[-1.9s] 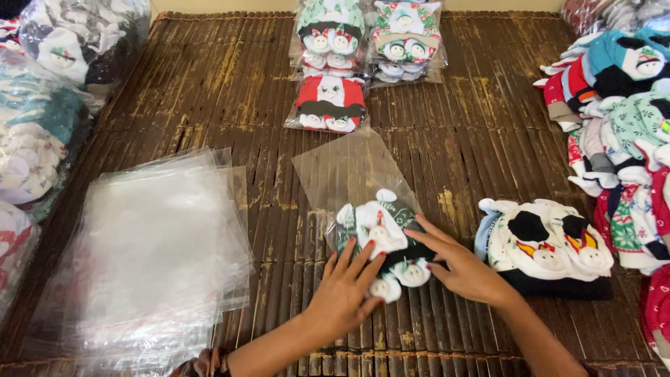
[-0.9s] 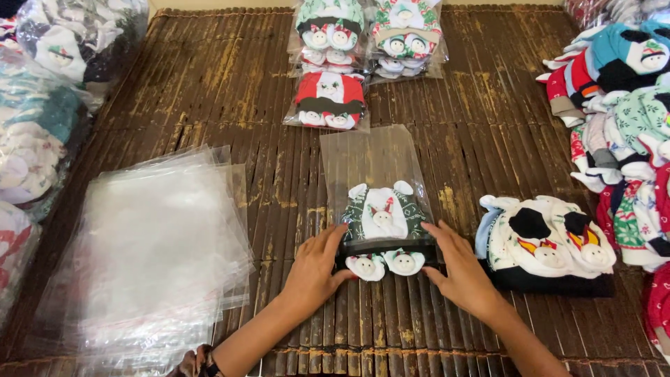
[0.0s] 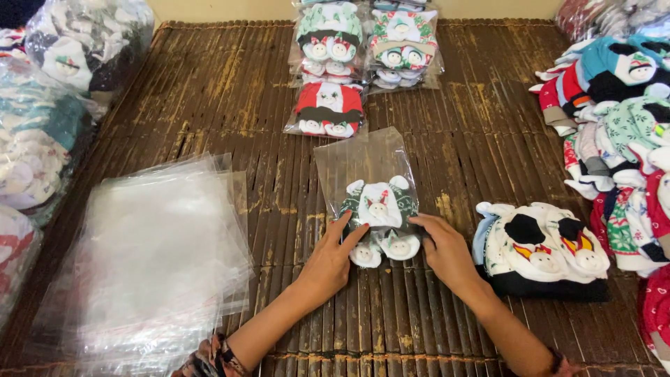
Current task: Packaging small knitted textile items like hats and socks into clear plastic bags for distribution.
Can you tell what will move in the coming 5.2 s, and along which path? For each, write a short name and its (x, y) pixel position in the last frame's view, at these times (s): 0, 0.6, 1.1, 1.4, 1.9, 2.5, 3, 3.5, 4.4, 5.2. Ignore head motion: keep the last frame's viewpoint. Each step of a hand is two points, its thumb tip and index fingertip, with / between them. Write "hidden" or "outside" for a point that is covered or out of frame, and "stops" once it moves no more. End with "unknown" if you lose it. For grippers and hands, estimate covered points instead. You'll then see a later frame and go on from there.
dark green knitted hat with tucked-in booties: (381, 218) (383, 246) (387, 232) (378, 211) (376, 206) (376, 208) (375, 212) (384, 206) (376, 190) (329, 96)
clear plastic bag: (368, 194) (383, 228) (385, 224) (381, 222) (382, 227) (381, 232) (381, 234) (385, 217) (376, 192) (329, 98)
left hand: (341, 255)/(367, 224) (376, 290)/(383, 259) (386, 283)/(409, 258) (385, 283)/(405, 260) (358, 268)/(356, 240) (327, 251)/(326, 250) (336, 260)/(335, 258) (330, 238)/(332, 238) (344, 211)/(336, 190) (296, 114)/(297, 104)
right hand: (428, 240)/(413, 216) (450, 283)/(447, 262) (388, 281)/(373, 250) (357, 263)/(360, 220) (393, 332)/(376, 320) (444, 253)/(439, 253) (435, 249)/(431, 254) (445, 233)/(440, 233) (425, 219)/(424, 193) (354, 127)/(362, 98)

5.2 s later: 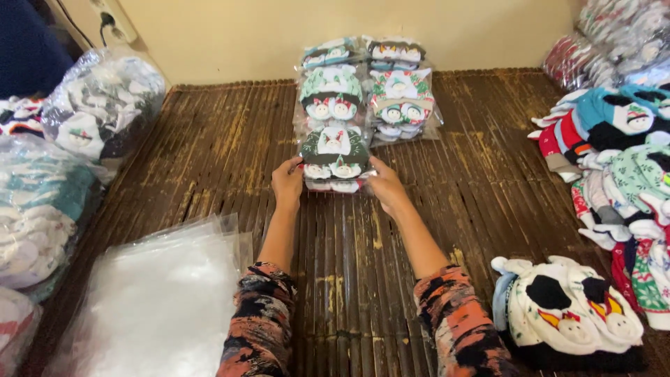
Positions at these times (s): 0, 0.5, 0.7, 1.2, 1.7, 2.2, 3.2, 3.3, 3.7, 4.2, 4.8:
white knitted hat with black brim: (571, 317) (571, 317) (571, 317) (569, 294) (395, 300) (384, 305) stops
white bunny-face bootie: (558, 312) (558, 312) (558, 312) (554, 289) (364, 316) (365, 309) (375, 320) (375, 320) (412, 287) (401, 299) (402, 293)
white bunny-face bootie: (609, 308) (609, 308) (583, 307) (508, 303) (417, 299) (403, 304) (451, 318) stops
left hand: (300, 168)/(300, 158) (311, 189)/(294, 172) (323, 229)/(319, 205) (369, 313)/(380, 291) (351, 278)/(360, 268) (351, 300)/(358, 265) (365, 304)/(369, 290) (365, 303)/(371, 285) (388, 364)/(379, 328) (364, 347)/(368, 343) (367, 325)/(360, 323)
right hand: (361, 185)/(367, 154) (460, 239)/(436, 222) (550, 325)/(530, 273) (614, 328)/(575, 281) (379, 325)/(359, 300) (412, 298)/(418, 287) (403, 324)/(401, 282) (390, 323)/(382, 283) (430, 295)/(430, 281) (413, 324)/(404, 309) (428, 295)/(415, 286)

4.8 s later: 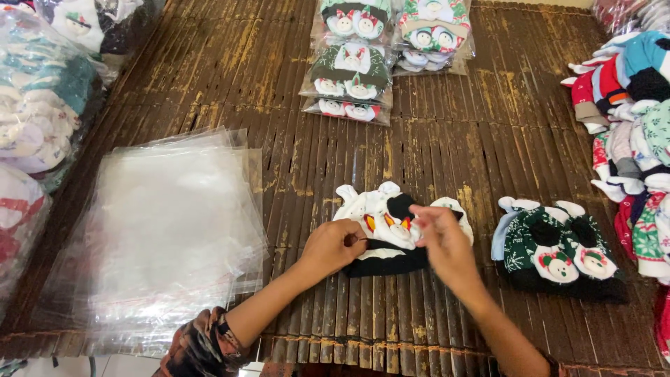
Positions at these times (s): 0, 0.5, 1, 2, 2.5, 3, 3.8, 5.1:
white bunny-face bootie: (401, 220) (417, 213) (401, 229) (371, 260) (372, 271) (374, 268) (377, 271) (378, 277)
white bunny-face bootie: (454, 218) (454, 218) (454, 218) (454, 218) (454, 218) (454, 218) (454, 218) (411, 261)
left hand: (364, 245)/(357, 244) (360, 242)/(361, 241) (379, 248)/(377, 245) (354, 259)/(356, 249) (356, 267)/(360, 257) (362, 257)/(362, 258) (363, 262)/(363, 246) (384, 239)/(390, 238)
right hand: (425, 222)/(414, 214) (412, 234)/(413, 216) (373, 267)/(374, 254) (378, 272)/(375, 255) (372, 294)/(374, 275) (383, 265)/(379, 257) (389, 255)/(387, 245) (419, 286)/(404, 272)

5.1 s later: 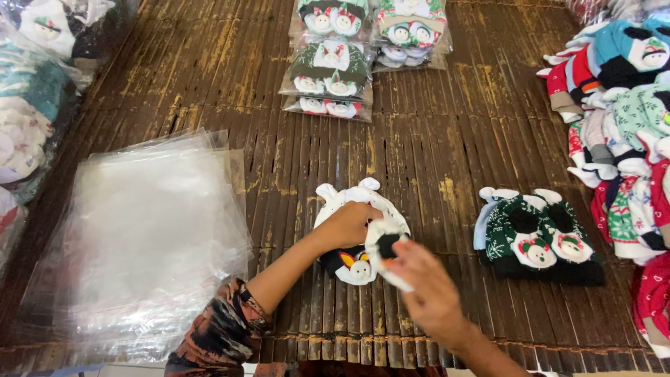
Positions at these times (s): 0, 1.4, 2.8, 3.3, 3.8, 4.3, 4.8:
white bunny-face bootie: (389, 251) (393, 265) (392, 257) (393, 258) (394, 259) (395, 261) (389, 261)
left hand: (370, 234)/(376, 233) (378, 255)/(387, 249) (364, 258)/(359, 248) (356, 266)/(357, 258) (346, 262)/(351, 258) (350, 253)/(359, 244) (365, 250)/(363, 247)
right hand: (404, 278)/(389, 265) (409, 265)/(409, 256) (382, 270)/(383, 263) (381, 267)/(375, 254) (378, 266)/(375, 262) (409, 242)/(398, 235) (390, 243)/(390, 243)

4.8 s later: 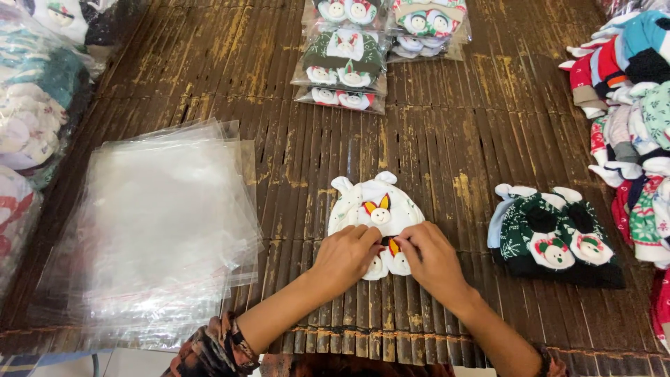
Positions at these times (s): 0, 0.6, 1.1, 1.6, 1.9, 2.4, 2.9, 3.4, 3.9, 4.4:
white knitted hat with black brim: (376, 217) (379, 218) (374, 218) (376, 221) (376, 221) (379, 223) (403, 241) (420, 275) (400, 268) (396, 263)
white bunny-face bootie: (374, 266) (369, 265) (369, 265) (369, 265) (369, 265) (369, 265) (395, 288) (430, 327) (408, 313) (400, 317)
white bunny-face bootie: (399, 259) (402, 262) (402, 262) (402, 262) (402, 262) (402, 262) (434, 282) (466, 303) (453, 291) (442, 280)
clear plastic bag: (160, 223) (160, 223) (158, 232) (309, 207) (317, 201) (323, 188) (322, 191) (336, 200) (345, 196) (344, 186)
left hand: (375, 247)/(373, 245) (269, 242)/(267, 227) (228, 236)/(224, 239) (358, 229)/(357, 226) (383, 241)/(370, 207) (335, 216)/(334, 208) (336, 216)/(344, 207) (369, 248)/(377, 235) (369, 230)/(371, 242) (396, 251)/(413, 231)
right hand: (400, 240)/(400, 240) (418, 249)/(419, 243) (426, 241)/(428, 226) (379, 243)/(373, 234) (388, 232)/(386, 229) (415, 225)/(434, 224) (423, 254)/(427, 230) (461, 280)/(459, 225) (381, 280)/(376, 257) (364, 276)/(370, 252)

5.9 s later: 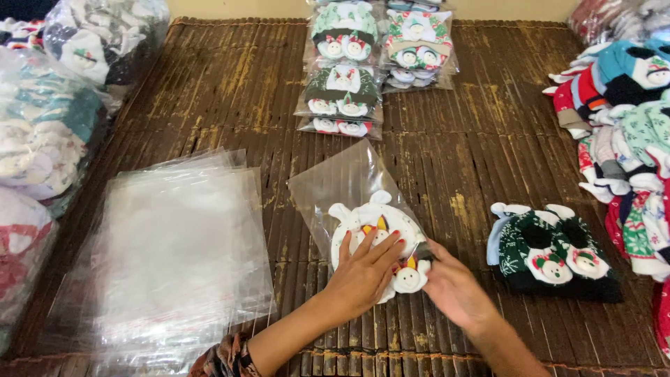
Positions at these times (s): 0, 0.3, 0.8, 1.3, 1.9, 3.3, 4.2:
white knitted hat with black brim: (377, 239) (374, 236) (369, 229) (368, 214) (383, 230) (371, 203) (376, 194)
white bunny-face bootie: (385, 293) (388, 290) (377, 273) (370, 255) (386, 274) (363, 241) (365, 216)
white bunny-face bootie: (409, 276) (408, 271) (399, 257) (396, 243) (411, 261) (396, 233) (403, 210)
clear plastic bag: (356, 209) (356, 208) (353, 205) (360, 205) (381, 226) (379, 235) (379, 211)
left hand: (390, 271)/(398, 244) (396, 276)/(408, 251) (370, 283)/(372, 251) (355, 258)/(362, 247) (377, 282)/(388, 251) (338, 256)/(336, 255) (327, 230)/(330, 229)
right hand: (428, 273)/(413, 239) (428, 269)/(438, 238) (414, 266)/(400, 231) (398, 256)/(395, 238) (398, 333)/(382, 303) (430, 231)/(428, 235) (443, 215)/(436, 218)

